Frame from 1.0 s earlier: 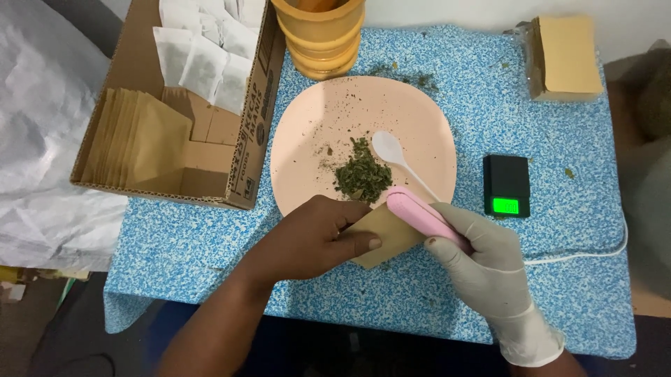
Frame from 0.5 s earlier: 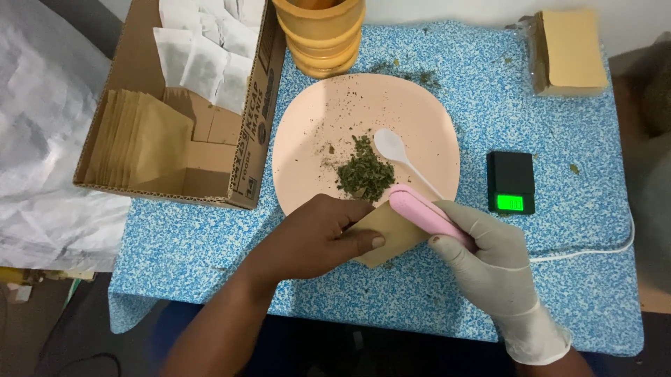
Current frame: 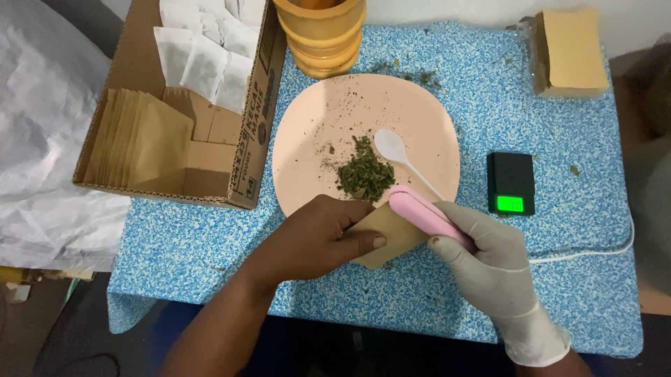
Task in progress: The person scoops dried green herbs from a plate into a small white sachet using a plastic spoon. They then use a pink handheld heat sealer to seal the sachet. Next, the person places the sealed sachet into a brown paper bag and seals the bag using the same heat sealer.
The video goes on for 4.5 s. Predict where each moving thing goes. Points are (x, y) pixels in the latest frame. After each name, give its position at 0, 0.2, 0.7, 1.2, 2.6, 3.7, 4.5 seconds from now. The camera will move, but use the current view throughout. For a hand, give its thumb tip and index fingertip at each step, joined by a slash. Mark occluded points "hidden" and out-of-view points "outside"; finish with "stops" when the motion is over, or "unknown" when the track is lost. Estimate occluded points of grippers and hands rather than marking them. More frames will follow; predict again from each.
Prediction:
pink handheld heat sealer: (432, 220) (433, 220) (430, 221) (430, 221) (585, 163) (577, 179) (577, 179)
brown paper bag: (384, 234) (384, 234) (382, 236) (383, 236) (384, 206) (371, 221) (360, 194)
left hand: (382, 239)/(365, 243) (381, 239)/(365, 243) (386, 234)/(361, 244) (387, 236)/(360, 245) (381, 196)/(392, 180) (350, 181)/(349, 165) (314, 179)/(325, 156)
right hand: (431, 237)/(424, 206) (432, 237)/(424, 205) (432, 239)/(423, 206) (433, 240)/(422, 209) (564, 171)/(604, 155) (397, 249)/(394, 206) (440, 213)/(456, 178)

